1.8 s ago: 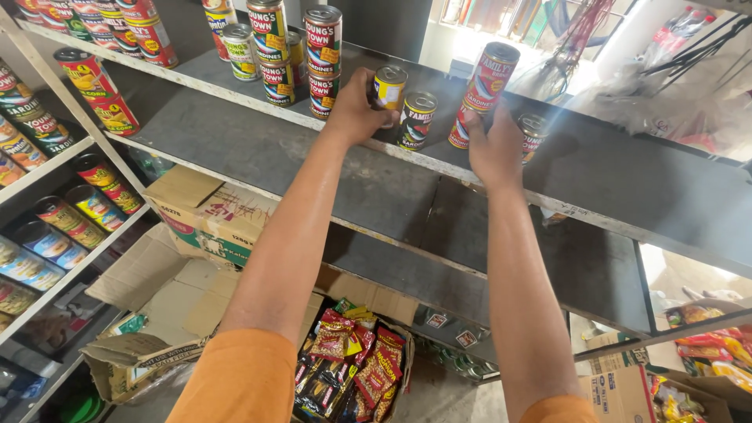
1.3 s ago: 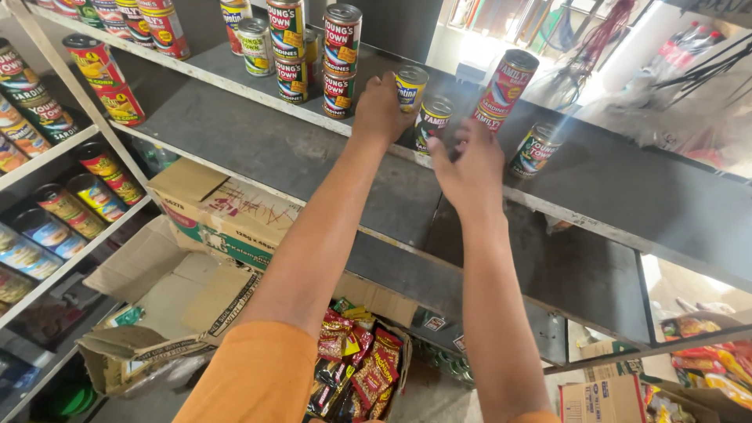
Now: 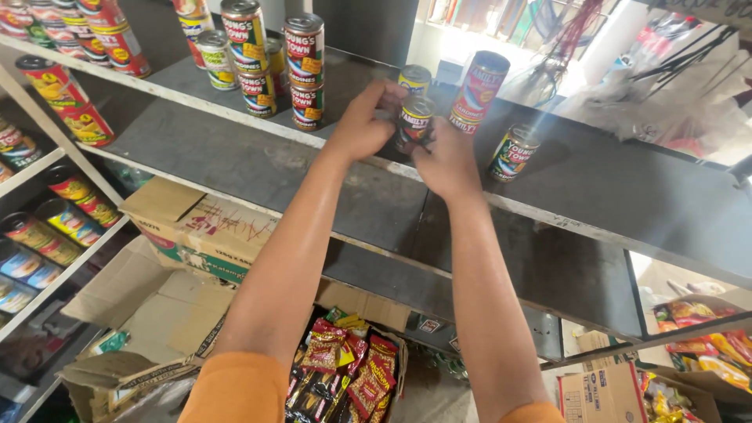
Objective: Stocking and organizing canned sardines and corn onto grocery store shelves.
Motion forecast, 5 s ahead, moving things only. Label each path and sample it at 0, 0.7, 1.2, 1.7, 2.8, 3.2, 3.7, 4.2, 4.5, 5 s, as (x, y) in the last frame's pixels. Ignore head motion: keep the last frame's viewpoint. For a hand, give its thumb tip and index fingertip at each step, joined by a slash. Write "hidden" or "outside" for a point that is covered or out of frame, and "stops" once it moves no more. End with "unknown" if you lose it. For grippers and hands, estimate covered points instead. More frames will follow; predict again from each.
left hand: (395, 121)/(402, 92) (412, 145)/(403, 106) (416, 137)/(406, 101) (410, 129)/(408, 98) (404, 140)/(392, 104) (411, 137)/(400, 109) (410, 141)/(406, 113) (407, 125)/(408, 106) (407, 130)/(405, 105) (408, 134)/(401, 104)

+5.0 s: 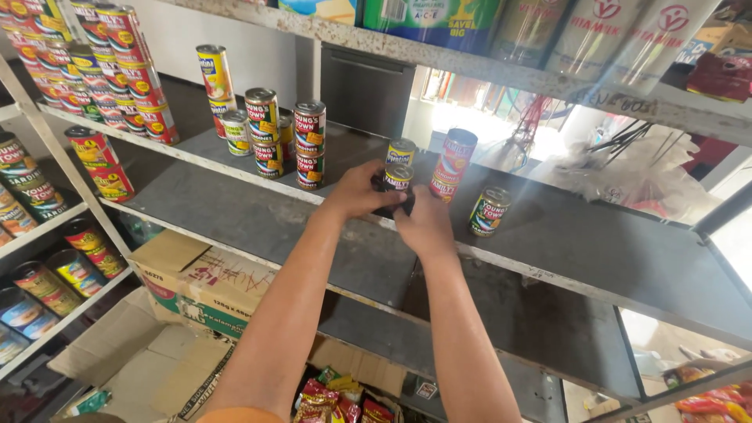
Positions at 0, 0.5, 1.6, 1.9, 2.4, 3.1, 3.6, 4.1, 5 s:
left hand: (401, 199)/(395, 174) (393, 201)/(387, 178) (390, 204)/(386, 178) (387, 200)/(384, 179) (350, 276)/(346, 264) outside outside outside outside
right hand: (396, 205)/(410, 195) (399, 208)/(409, 201) (399, 213)/(410, 205) (399, 212)/(410, 204) (402, 211)/(408, 210) outside outside outside outside

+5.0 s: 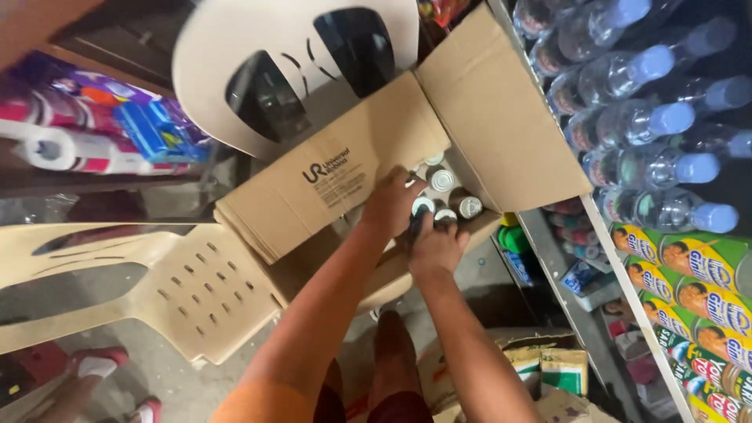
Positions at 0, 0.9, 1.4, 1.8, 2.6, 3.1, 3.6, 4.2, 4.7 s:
green Young's Town sardine can: hidden (387, 251) (308, 303) (320, 287) (306, 292) (302, 337) outside outside outside
green Young's Town sardine can: (444, 222) (467, 246) (407, 293) (387, 301) (373, 292) (380, 336) outside outside outside
left hand: (407, 206)/(423, 187) (382, 251)/(389, 183) (325, 291)/(344, 251) (298, 263)/(327, 221) (292, 299)/(306, 234) (280, 371)/(316, 288) outside outside outside
right hand: (406, 242)/(429, 218) (507, 253)/(508, 208) (445, 288)/(401, 252) (423, 287)/(379, 263) (402, 285)/(368, 253) (414, 347)/(379, 278) outside outside outside

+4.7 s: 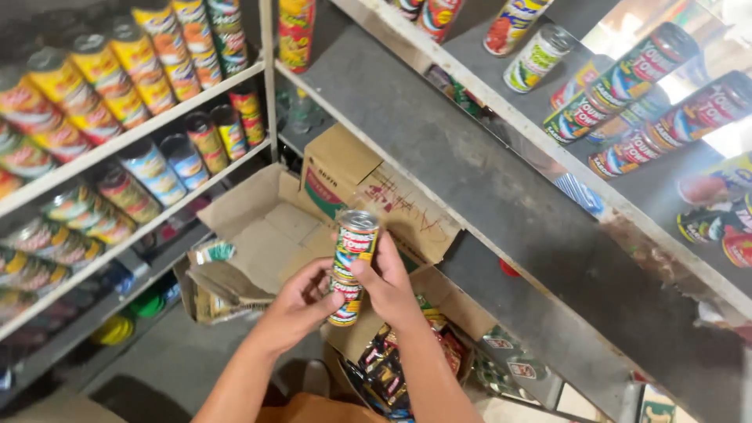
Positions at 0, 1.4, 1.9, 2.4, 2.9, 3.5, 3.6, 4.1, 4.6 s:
green Young's Town sardine can: hidden outside outside outside outside outside outside outside (708, 169)
green Young's Town sardine can: (345, 298) (485, 235) (579, 264) (625, 287) (648, 307) (648, 293) (643, 289) (640, 302) (587, 259)
green Young's Town sardine can: (355, 244) (528, 190) (624, 216) (672, 240) (704, 266) (699, 251) (697, 248) (693, 270) (632, 223)
left hand: (342, 297)/(346, 263) (499, 219)/(509, 205) (592, 235)/(596, 234) (647, 255)/(642, 260) (666, 291)/(662, 281) (675, 274)/(663, 270) (670, 273)/(658, 268) (667, 292)/(661, 274) (612, 250)/(605, 225)
right hand: (354, 262)/(352, 228) (514, 225)/(514, 209) (613, 250)/(602, 235) (661, 272)/(648, 260) (689, 299)/(677, 283) outside outside outside (705, 207)/(713, 162)

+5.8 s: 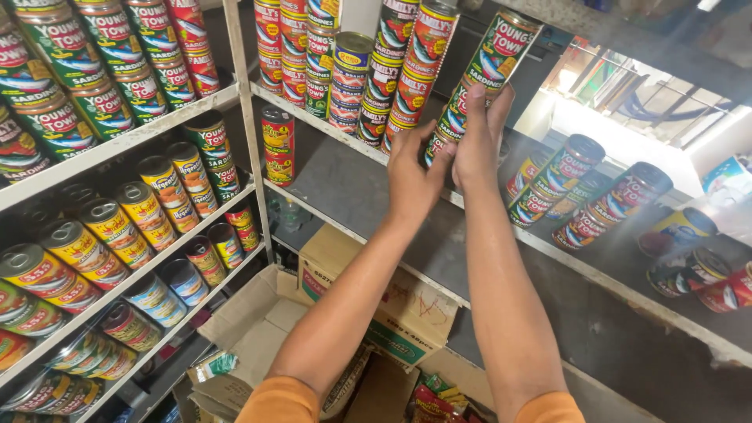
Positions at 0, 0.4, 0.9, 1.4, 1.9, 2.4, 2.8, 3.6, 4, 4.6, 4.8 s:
green Young's Town sardine can: (503, 51) (489, 55) (482, 59) (474, 57) (478, 56) (470, 60) (458, 77) stops
green Young's Town sardine can: (444, 145) (433, 153) (432, 151) (429, 149) (433, 147) (427, 146) stops
green Young's Town sardine can: (469, 106) (456, 111) (452, 112) (448, 109) (451, 108) (445, 110) stops
stack of two green Young's Town cans: (556, 181) (556, 181) (556, 181) (556, 181) (556, 181) (556, 181) (556, 181) (560, 171) (555, 169) (570, 180) (576, 181)
stack of two red Young's Town cans: (611, 207) (611, 207) (611, 207) (611, 207) (611, 207) (611, 207) (611, 207) (611, 207) (605, 194) (606, 192) (615, 191)
left hand: (450, 149)/(433, 124) (420, 173)/(406, 148) (415, 177)/(401, 157) (415, 177)/(397, 154) (416, 176)/(398, 153) (413, 174)/(395, 154) (418, 186)/(407, 160) (555, 200)/(542, 160) (556, 192)/(538, 164) (567, 199)/(555, 175) (575, 202)/(558, 177)
right hand: (481, 87)/(487, 76) (471, 88)/(477, 74) (464, 91)/(474, 73) (458, 94)/(465, 72) (460, 93)/(470, 76) (448, 103)/(462, 81) (445, 180)/(473, 160) (625, 214)/(648, 191) (584, 209)/(599, 201) (584, 202)/(601, 194) (590, 200)/(608, 195)

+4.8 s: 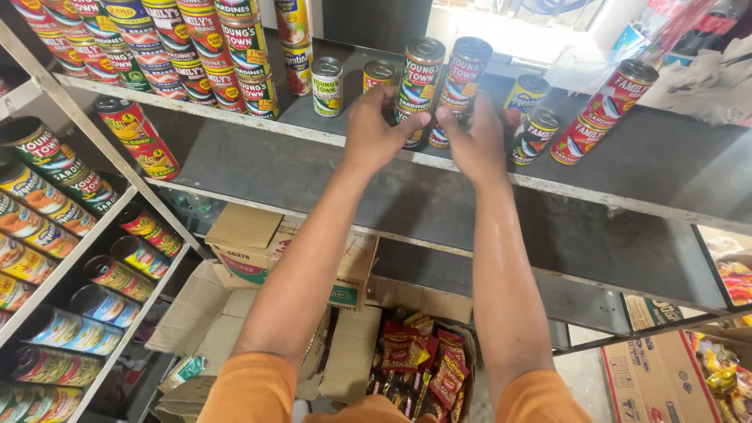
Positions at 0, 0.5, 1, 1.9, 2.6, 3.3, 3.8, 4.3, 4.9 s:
black Family's sardine can: (532, 136) (532, 136) (532, 136) (546, 135) (551, 131) (560, 138) (550, 137) (541, 136) (541, 136)
stack of two red Family's sardine cans: (603, 113) (603, 113) (603, 113) (616, 121) (608, 118) stops
stack of two green Young's Town cans: (417, 94) (416, 93) (447, 100) (447, 100) (447, 100) (447, 100) (447, 100) (444, 90) (459, 91)
stack of two red Young's Town cans: (458, 93) (454, 94) (483, 101) (483, 101) (483, 101) (483, 101) (483, 101) (478, 89) (491, 89)
left hand: (426, 118)/(405, 96) (428, 117)/(402, 95) (488, 160)/(476, 137) (552, 153)/(542, 115) (556, 154)/(539, 114) (560, 160)/(550, 125) (448, 138)/(417, 110) (447, 122)/(425, 103) (461, 110)/(437, 90)
right hand: (440, 110)/(459, 99) (440, 112)/(453, 96) (571, 158)/(588, 156) (615, 129)/(612, 117) (597, 141)/(603, 113) (601, 139)/(606, 116) (511, 153)/(550, 118) (460, 118)/(481, 97) (472, 109)/(492, 99)

